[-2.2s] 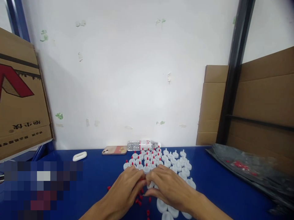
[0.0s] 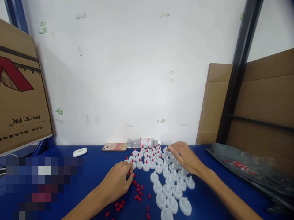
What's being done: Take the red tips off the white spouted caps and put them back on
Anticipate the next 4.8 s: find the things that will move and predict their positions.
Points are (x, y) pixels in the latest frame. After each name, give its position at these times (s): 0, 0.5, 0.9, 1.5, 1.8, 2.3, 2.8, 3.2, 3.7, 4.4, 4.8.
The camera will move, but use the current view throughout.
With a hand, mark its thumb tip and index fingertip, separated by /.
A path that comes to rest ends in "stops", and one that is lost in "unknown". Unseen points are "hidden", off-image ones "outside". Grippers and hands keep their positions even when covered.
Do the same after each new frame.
left hand: (130, 173)/(130, 177) (132, 168)/(131, 176) (141, 169)/(143, 167) (142, 177)/(144, 182) (141, 174)/(140, 185) (136, 165)/(130, 177) (135, 166)/(132, 176) (135, 165)/(136, 170) (135, 168)/(138, 170) (136, 165)/(134, 174) (142, 174)/(140, 183)
right hand: (170, 148)/(168, 153) (161, 161)/(157, 162) (152, 177)/(148, 175) (149, 182)/(149, 186) (150, 181)/(148, 187) (167, 150)/(162, 145) (163, 159)/(157, 162) (164, 153)/(163, 159) (162, 156)/(157, 157) (153, 172)/(149, 172) (145, 184)/(148, 186)

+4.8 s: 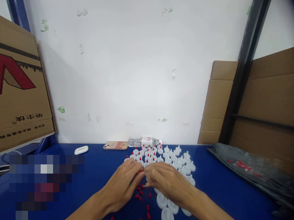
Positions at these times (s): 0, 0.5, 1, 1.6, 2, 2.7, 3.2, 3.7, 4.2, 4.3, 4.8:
left hand: (143, 173)/(140, 182) (135, 158)/(132, 170) (132, 163)/(135, 168) (132, 164)/(136, 168) (132, 164)/(135, 169) (132, 164)/(135, 169) (132, 164)/(135, 169) (132, 165)/(136, 169) (131, 167)/(132, 173) (131, 169)/(131, 174) (133, 159)/(133, 166)
right hand: (146, 184)/(149, 185) (163, 155)/(158, 150) (163, 157)/(157, 153) (162, 156)/(158, 156) (162, 156)/(161, 164) (162, 155)/(159, 160) (162, 155)/(159, 159) (162, 155)/(159, 160) (159, 148)/(161, 157) (157, 148)/(162, 158) (157, 148)/(156, 145)

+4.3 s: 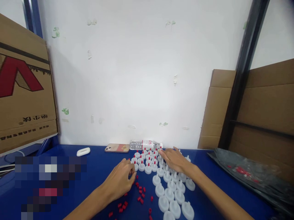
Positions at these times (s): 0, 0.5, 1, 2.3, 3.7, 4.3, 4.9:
white spouted cap: hidden (166, 154) (147, 173) hidden hidden hidden hidden
white spouted cap: hidden hidden hidden hidden (145, 172) (165, 145) hidden
left hand: (134, 171)/(134, 177) (137, 162)/(136, 169) (142, 170)/(142, 174) (133, 166)/(133, 174) (141, 169)/(139, 176) (131, 156)/(125, 166) (136, 171)/(136, 174)
right hand: (159, 152)/(163, 162) (160, 151)/(158, 148) (146, 176)/(143, 173) (165, 157)/(159, 153) (140, 176)/(143, 172) (160, 142)/(162, 141) (161, 146)/(167, 155)

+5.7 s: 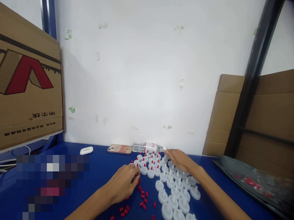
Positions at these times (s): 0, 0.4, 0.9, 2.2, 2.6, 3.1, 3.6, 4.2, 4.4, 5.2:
left hand: (139, 176)/(139, 180) (139, 176)/(139, 180) (138, 167)/(137, 176) (148, 175)/(146, 180) (149, 171)/(143, 185) (139, 158)/(130, 172) (137, 166)/(135, 172) (134, 167)/(138, 168) (135, 167)/(137, 170) (136, 166)/(132, 177)
right hand: (165, 150)/(170, 160) (164, 157)/(164, 165) (159, 167)/(161, 178) (149, 185)/(152, 179) (150, 179)/(149, 175) (173, 155)/(169, 154) (160, 171)/(159, 169) (160, 170)/(163, 179) (161, 169)/(164, 179) (161, 169)/(157, 170)

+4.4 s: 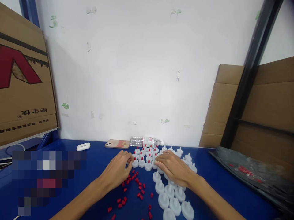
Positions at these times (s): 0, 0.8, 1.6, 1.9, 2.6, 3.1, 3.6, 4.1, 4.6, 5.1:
white spouted cap: hidden hidden (149, 175) (155, 165) hidden hidden hidden hidden hidden hidden
white spouted cap: hidden hidden hidden hidden hidden hidden hidden (140, 156) (152, 143) (156, 149)
left hand: (131, 161)/(133, 164) (132, 160)/(129, 170) (145, 170)/(143, 179) (141, 158)/(134, 173) (133, 162)/(132, 169) (135, 168)/(133, 171) (133, 157)/(132, 166) (137, 160)/(137, 157) (136, 155)/(131, 169) (137, 164)/(134, 171)
right hand: (157, 162)/(160, 171) (157, 161)/(154, 163) (144, 182)/(144, 176) (156, 162)/(153, 163) (159, 159)/(156, 165) (159, 157)/(154, 156) (152, 150)/(156, 160) (139, 161)/(138, 154) (150, 143)/(146, 144) (153, 146)/(153, 148)

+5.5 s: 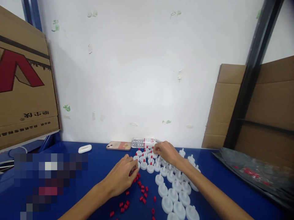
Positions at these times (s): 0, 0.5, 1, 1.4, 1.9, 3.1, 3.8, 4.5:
white spouted cap: hidden hidden hidden (151, 148) (140, 158) (159, 148) hidden hidden
left hand: (139, 167)/(136, 174) (139, 168)/(137, 175) (138, 168)/(137, 175) (135, 157)/(137, 160) (137, 156)/(137, 162) (132, 157)/(131, 165) (133, 159)/(131, 169) (133, 169)/(133, 171)
right hand: (156, 151)/(155, 154) (159, 151)/(157, 153) (154, 147)/(160, 157) (151, 149)/(149, 147) (138, 161)/(135, 156) (161, 146)/(160, 151) (162, 151)/(157, 151) (148, 168)/(151, 164)

